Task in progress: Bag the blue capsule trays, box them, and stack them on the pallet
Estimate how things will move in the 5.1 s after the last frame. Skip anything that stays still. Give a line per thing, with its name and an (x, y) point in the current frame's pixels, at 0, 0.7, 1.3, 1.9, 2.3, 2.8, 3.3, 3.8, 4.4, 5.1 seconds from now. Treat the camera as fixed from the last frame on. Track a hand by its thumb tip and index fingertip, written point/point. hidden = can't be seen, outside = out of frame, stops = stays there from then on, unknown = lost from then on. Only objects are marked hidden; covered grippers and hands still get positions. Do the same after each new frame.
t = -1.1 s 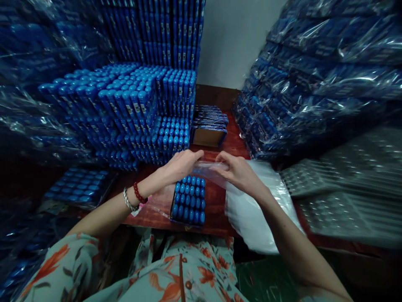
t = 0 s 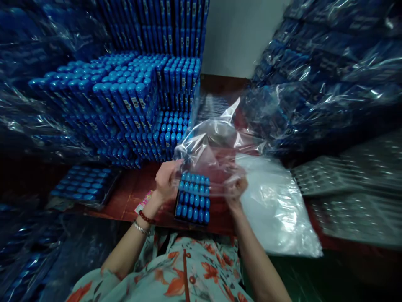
boxed tray of blue capsules: (193, 200) (188, 223) (188, 219) (188, 217) (188, 217) (193, 195) (192, 175) (190, 176) (187, 176) (187, 174)
clear plastic bag: (214, 147) (191, 172) (198, 174) (193, 191) (191, 206) (193, 202) (195, 163) (192, 160) (185, 167) (186, 166)
left hand: (177, 169)/(180, 167) (169, 187)/(173, 191) (171, 191)/(172, 190) (164, 229)/(172, 228) (162, 251)/(163, 238) (165, 210)/(167, 211) (172, 148)/(171, 146) (174, 134)/(174, 128) (171, 135)/(178, 133) (158, 138)/(166, 135)
right hand: (224, 173)/(215, 172) (207, 185)/(204, 189) (209, 196)/(212, 184) (213, 225)/(207, 220) (208, 253)/(207, 245) (219, 213)/(215, 215) (226, 140)/(228, 143) (225, 126)/(223, 134) (195, 137)/(189, 126) (265, 69)/(256, 64)

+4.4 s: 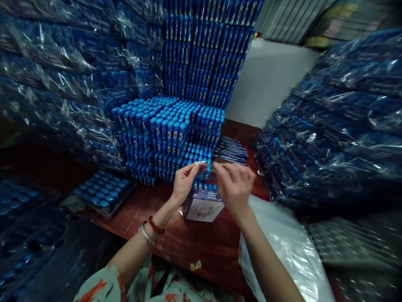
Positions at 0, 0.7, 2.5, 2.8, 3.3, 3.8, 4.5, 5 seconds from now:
clear plastic bag: (206, 195) (207, 194) (204, 195) (204, 193) (207, 199) (206, 200) (205, 200) (198, 201)
thin adhesive backing strip: hidden (260, 148) hidden hidden (226, 206) hidden hidden hidden
left hand: (200, 165)/(204, 164) (188, 164)/(194, 163) (181, 166)/(188, 166) (184, 173)/(191, 175) (185, 208)/(195, 210) (184, 215)/(193, 216) (179, 216)/(189, 217) (176, 191)/(179, 193)
right hand: (219, 171)/(216, 161) (281, 136)/(274, 130) (384, 223)/(339, 217) (197, 207)/(192, 206) (235, 211)/(229, 209) (283, 193)/(289, 208) (230, 194)/(232, 203) (216, 194)/(214, 197)

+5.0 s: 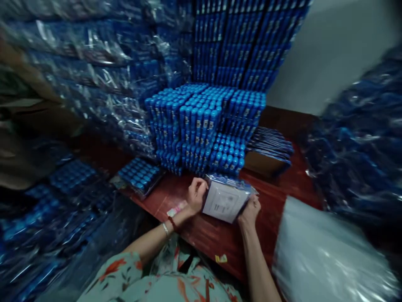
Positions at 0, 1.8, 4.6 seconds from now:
boxed tray of blue capsules: (225, 200) (131, 168) hidden
clear plastic bag: (226, 196) (132, 170) hidden
left hand: (203, 183)/(206, 186) (123, 175)/(101, 171) (122, 163)/(112, 151)
right hand: (248, 192)/(245, 194) (195, 205)/(188, 213) (188, 239)/(184, 235)

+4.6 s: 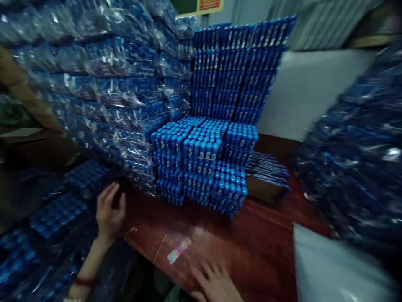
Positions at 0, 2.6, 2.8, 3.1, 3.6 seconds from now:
shallow blue cardboard box: (265, 190) (265, 190) (265, 190) (265, 190) (272, 214)
stack of nested cardboard boxes: (268, 170) (267, 190) (277, 187) stops
right hand: (200, 294)/(194, 288) (254, 159)/(253, 161) (271, 155)/(264, 154) (276, 186)/(264, 183) (285, 223)/(281, 207)

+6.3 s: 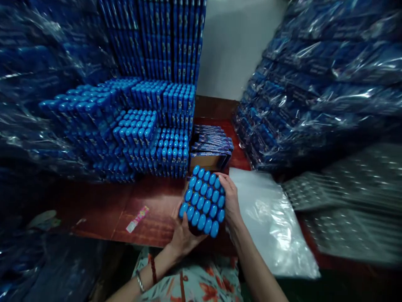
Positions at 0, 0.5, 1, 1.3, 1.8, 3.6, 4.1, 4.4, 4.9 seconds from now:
tray of blue capsules: (203, 201) (200, 196) (199, 197) (194, 204) (197, 201) stops
shallow blue cardboard box: (188, 185) (189, 201) (189, 217) (190, 227) stops
left hand: (207, 228)/(185, 212) (202, 219)/(185, 197) (200, 221)/(188, 199) (188, 225)/(181, 204) (176, 221)/(178, 206) (216, 151)/(216, 150) (222, 154)/(223, 154) (224, 154)/(224, 154) (221, 156)/(219, 155)
right hand: (219, 176)/(215, 174) (207, 175)/(204, 176) (204, 178)/(203, 177) (213, 177)/(210, 175) (216, 137)/(215, 133) (220, 131)/(221, 129) (207, 130)/(210, 126) (201, 130)/(202, 127) (237, 134)/(235, 131)

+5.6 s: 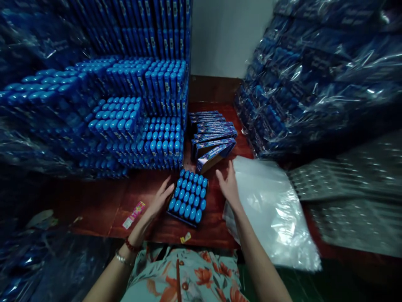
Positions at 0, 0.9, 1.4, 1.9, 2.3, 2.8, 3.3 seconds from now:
tray of blue capsules: (189, 197) (189, 204) (179, 217) (179, 224) (179, 246) stops
shallow blue cardboard box: (183, 220) (186, 228) (177, 243) (176, 242) (178, 251) hidden hidden
clear plastic bag: hidden hidden hidden (268, 211) (270, 212) (270, 215) (262, 216)
left hand: (173, 184)/(172, 175) (179, 190)/(178, 177) (172, 199)/(169, 184) (165, 207)/(164, 192) (163, 210)/(163, 194) (227, 231)/(232, 196) (221, 195)/(226, 199)
right hand: (218, 170)/(229, 160) (208, 192)/(206, 179) (195, 202)/(200, 188) (242, 216)/(246, 207) (246, 213)/(249, 207) (252, 191)/(251, 200) (241, 201)/(234, 198)

